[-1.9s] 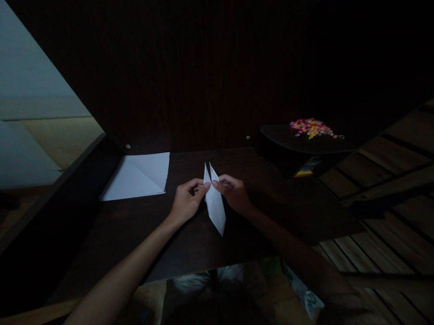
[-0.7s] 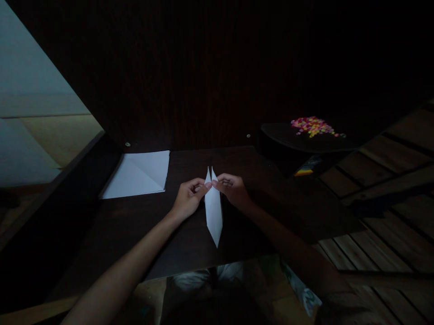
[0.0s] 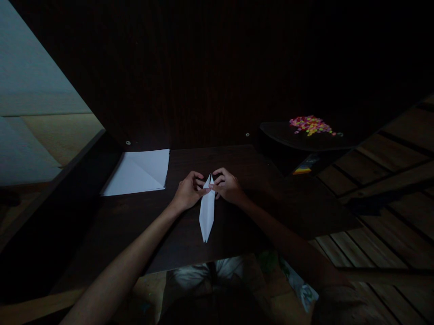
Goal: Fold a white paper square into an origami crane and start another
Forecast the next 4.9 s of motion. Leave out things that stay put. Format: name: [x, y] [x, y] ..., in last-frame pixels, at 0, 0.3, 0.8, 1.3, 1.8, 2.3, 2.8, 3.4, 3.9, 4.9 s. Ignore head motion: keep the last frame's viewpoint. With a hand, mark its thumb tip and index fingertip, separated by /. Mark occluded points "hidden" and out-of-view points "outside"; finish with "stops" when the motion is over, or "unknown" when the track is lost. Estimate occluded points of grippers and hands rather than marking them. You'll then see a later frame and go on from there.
white folded paper crane: [207, 208] [201, 206] [205, 205] [208, 196] [208, 194] [198, 189] stops
left hand: [211, 190]/[204, 178] [208, 187]/[210, 189] [214, 199]/[212, 189] [212, 199]/[212, 186] [210, 199]/[214, 190] [200, 193]/[207, 193] [200, 195]/[210, 188] [205, 193]/[208, 191] [206, 194]/[210, 193] [212, 204]/[213, 191]
right hand: [209, 185]/[211, 176] [211, 187]/[209, 182] [214, 188]/[205, 185] [213, 184]/[207, 180] [221, 185]/[213, 183] [218, 187]/[215, 188] [217, 187]/[219, 189] [218, 189]/[219, 190] [221, 195]/[220, 194] [228, 196]/[220, 192]

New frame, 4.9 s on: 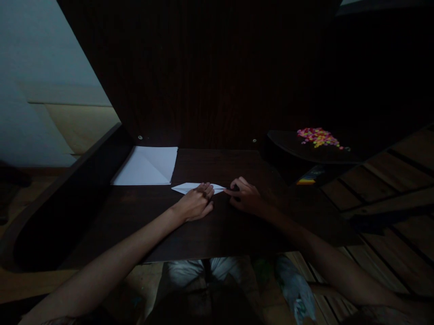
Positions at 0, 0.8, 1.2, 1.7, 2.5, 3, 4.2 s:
left hand: [214, 204]/[215, 192] [213, 206]/[216, 191] [213, 207]/[216, 191] [213, 206]/[215, 193] [201, 201]/[206, 188] [201, 201]/[206, 189] [204, 195]/[202, 196]
right hand: [230, 197]/[222, 193] [219, 198]/[212, 190] [219, 198]/[212, 189] [228, 201]/[222, 190] [212, 204]/[206, 192] [213, 204]/[207, 189] [210, 193]/[204, 189]

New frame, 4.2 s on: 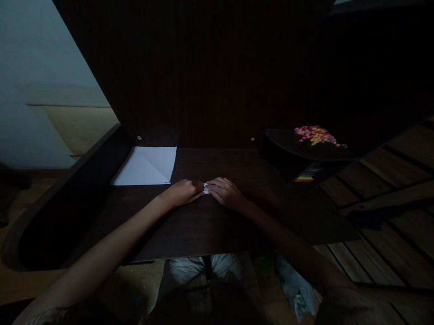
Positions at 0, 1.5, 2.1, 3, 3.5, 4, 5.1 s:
left hand: [204, 194]/[202, 194] [206, 175]/[203, 178] [210, 177]/[207, 178] [212, 179]/[207, 184] [209, 175]/[206, 182] [211, 177]/[209, 183] [211, 177]/[204, 181]
right hand: [210, 192]/[204, 188] [219, 159]/[221, 150] [208, 179]/[212, 178] [210, 180]/[213, 180] stops

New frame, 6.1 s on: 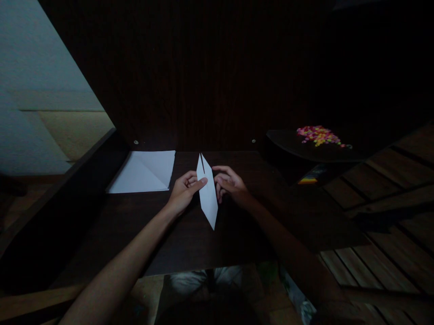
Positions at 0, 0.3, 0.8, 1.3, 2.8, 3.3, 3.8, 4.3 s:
white folded paper crane: [207, 191] [204, 191] [209, 190] [214, 186] [210, 189] [208, 186] [208, 184] [206, 172]
left hand: [209, 180]/[204, 179] [206, 178]/[192, 170] [201, 181]/[204, 175] [210, 197]/[211, 176] [209, 182]/[199, 178] [213, 192]/[210, 173] [212, 190]/[209, 174] [210, 184]/[208, 168]
right hand: [216, 180]/[213, 170] [213, 190]/[211, 174] [215, 195]/[208, 182] [218, 182]/[213, 179] [212, 181]/[220, 180] [212, 193]/[208, 180] [211, 188]/[207, 180] [215, 179]/[206, 175]

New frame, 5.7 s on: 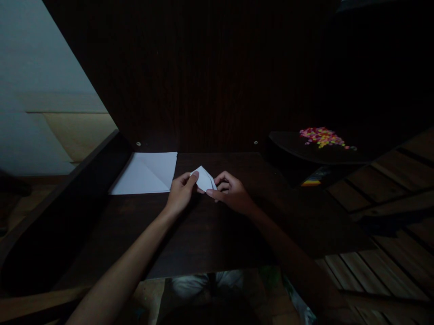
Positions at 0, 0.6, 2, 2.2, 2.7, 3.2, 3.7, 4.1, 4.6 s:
white folded paper crane: [205, 180] [214, 182] [215, 179] [214, 180] [211, 173] [207, 176] [203, 178] [201, 180] [210, 194]
left hand: [201, 172]/[201, 181] [213, 187]/[211, 174] [214, 185]/[212, 178] [213, 187]/[208, 178] [207, 180]/[199, 171] [200, 177]/[199, 169] [196, 176]/[196, 168] [193, 173]/[193, 168] [205, 182]/[208, 176]
right hand: [207, 194]/[216, 186] [221, 178]/[224, 170] [226, 172]/[231, 172] [225, 173]/[229, 172] [224, 174]/[228, 174] [219, 180]/[224, 180] [210, 191]/[216, 186] [206, 195]/[213, 189] [212, 181]/[213, 182]

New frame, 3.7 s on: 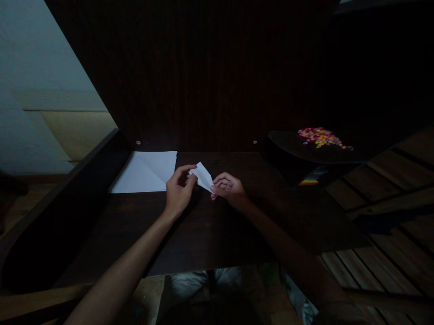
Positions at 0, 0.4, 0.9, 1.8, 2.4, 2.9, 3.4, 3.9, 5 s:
white folded paper crane: [203, 177] [200, 179] [210, 192] [215, 196] [217, 203] [209, 187] [209, 176] [209, 174] [212, 192]
left hand: [196, 174]/[195, 167] [193, 172]/[193, 166] [205, 180]/[208, 175] [209, 185]/[210, 185] [212, 191]/[212, 192] [199, 177]/[199, 178] [203, 176]/[199, 174] [203, 176]/[200, 174] [209, 187]/[205, 185]
right hand: [210, 189]/[215, 184] [205, 193]/[213, 187] [212, 179]/[213, 180] [215, 183]/[214, 186] [213, 185]/[214, 191] [214, 184]/[209, 178] [215, 184]/[215, 175] [218, 179]/[216, 171] [214, 187]/[214, 184]

